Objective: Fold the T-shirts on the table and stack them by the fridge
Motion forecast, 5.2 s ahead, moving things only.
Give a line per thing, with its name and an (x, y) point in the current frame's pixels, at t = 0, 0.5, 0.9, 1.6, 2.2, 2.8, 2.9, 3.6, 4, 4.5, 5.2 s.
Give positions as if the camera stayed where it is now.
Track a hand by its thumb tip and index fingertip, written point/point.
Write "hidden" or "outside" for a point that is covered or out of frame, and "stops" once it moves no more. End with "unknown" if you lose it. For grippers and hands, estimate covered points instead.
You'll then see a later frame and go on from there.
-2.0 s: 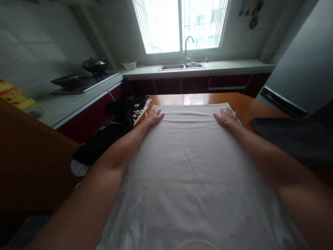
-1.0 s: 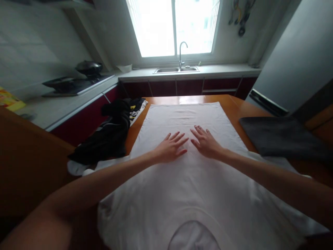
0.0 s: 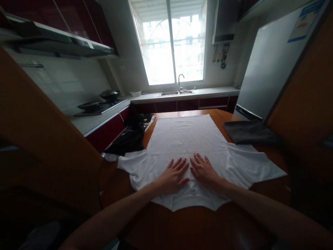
left hand: (189, 177)/(190, 162) (187, 195)/(188, 165) (181, 204)/(188, 168) (175, 210)/(185, 168) (176, 159)/(176, 151) (178, 164)/(176, 155) (178, 164)/(176, 155) (134, 146)/(134, 143) (118, 165)/(117, 168) (129, 152)/(126, 152) (154, 145)/(156, 144)
right hand: (192, 166)/(190, 156) (190, 173)/(188, 162) (191, 173)/(188, 162) (193, 204)/(180, 173) (191, 170)/(189, 158) (195, 165)/(196, 155) (195, 164)/(196, 153) (197, 166)/(197, 158) (196, 167)/(196, 159) (195, 167)/(195, 158) (194, 168)/(191, 163)

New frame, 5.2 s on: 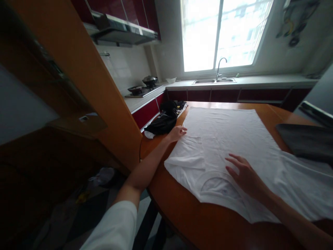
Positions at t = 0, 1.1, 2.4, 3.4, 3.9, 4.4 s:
left hand: (186, 132)/(187, 131) (183, 134)/(182, 132) (165, 167)/(165, 171) (187, 134)/(186, 135) (192, 135)/(193, 135) (182, 127)/(186, 127)
right hand: (227, 166)/(224, 160) (206, 148)/(203, 151) (198, 143)/(197, 138) (197, 145)/(194, 141) (197, 146)/(196, 142) (196, 144)/(194, 139)

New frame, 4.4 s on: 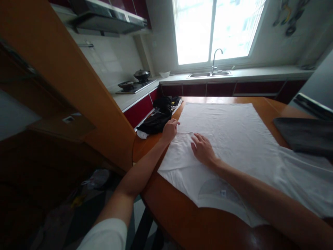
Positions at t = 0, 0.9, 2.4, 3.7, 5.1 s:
left hand: (177, 126)/(182, 125) (176, 133)/(176, 134) (190, 140)/(192, 132) (190, 138)/(193, 132) (189, 136)/(193, 130)
right hand: (192, 143)/(190, 138) (188, 147)/(188, 141) (192, 146)/(192, 138) (178, 186)/(167, 169) (178, 185)/(168, 169)

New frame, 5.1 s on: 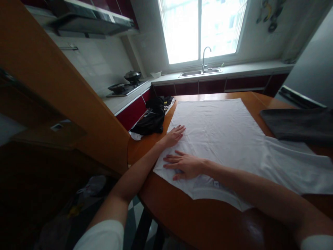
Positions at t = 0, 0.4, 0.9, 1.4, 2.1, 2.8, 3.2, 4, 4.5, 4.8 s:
white T-shirt: (211, 137) (211, 137) (206, 133) (206, 131) (209, 132) (206, 132) (209, 131) (209, 131) (210, 131) (206, 132)
left hand: (183, 134)/(186, 128) (185, 139)/(186, 131) (185, 137)/(186, 129) (183, 136)/(186, 129) (185, 137)/(186, 130) (206, 151)/(213, 147) (230, 163)/(232, 164) (231, 164)/(230, 164) (229, 158)/(231, 160) (201, 130)/(200, 131)
right hand: (173, 182)/(163, 168) (171, 179)/(162, 168) (235, 140)/(228, 138) (326, 167)/outside (255, 136)/(252, 134) (246, 126)/(244, 127) (245, 129)/(246, 131) (236, 132)/(237, 131) (249, 123)/(245, 122) (238, 133)/(241, 127)

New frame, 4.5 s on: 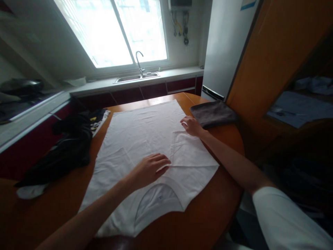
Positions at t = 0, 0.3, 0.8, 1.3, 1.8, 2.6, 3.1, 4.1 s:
left hand: (169, 167)/(171, 166) (133, 149)/(136, 149) (122, 161)/(125, 152) (126, 163)/(130, 153) stops
right hand: (182, 123)/(180, 123) (177, 135)/(179, 127) (184, 143)/(183, 133) (203, 143)/(200, 130) (186, 138)/(188, 127) (175, 134)/(175, 133) (174, 135)/(174, 129) (185, 133)/(190, 125)

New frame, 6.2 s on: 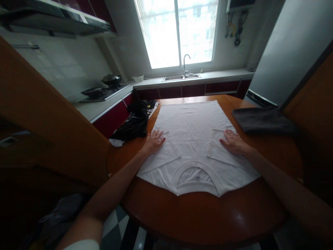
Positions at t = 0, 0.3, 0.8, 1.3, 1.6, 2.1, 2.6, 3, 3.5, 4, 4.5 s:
white T-shirt: (191, 135) (191, 134) (191, 134) (191, 134) (191, 134) (190, 135) (190, 136) (190, 136) (191, 136) (190, 137) (191, 146)
left hand: (165, 138)/(163, 132) (174, 147)/(177, 138) (176, 152)/(180, 141) (177, 154)/(182, 144) (177, 154)/(182, 144) (179, 174)/(187, 160) (172, 198)/(183, 181) (164, 185)/(180, 181) (144, 178)/(155, 175) (144, 179)/(155, 177) (133, 197)/(146, 196)
right hand: (221, 139)/(224, 132) (216, 143)/(214, 132) (204, 155)/(201, 143) unknown

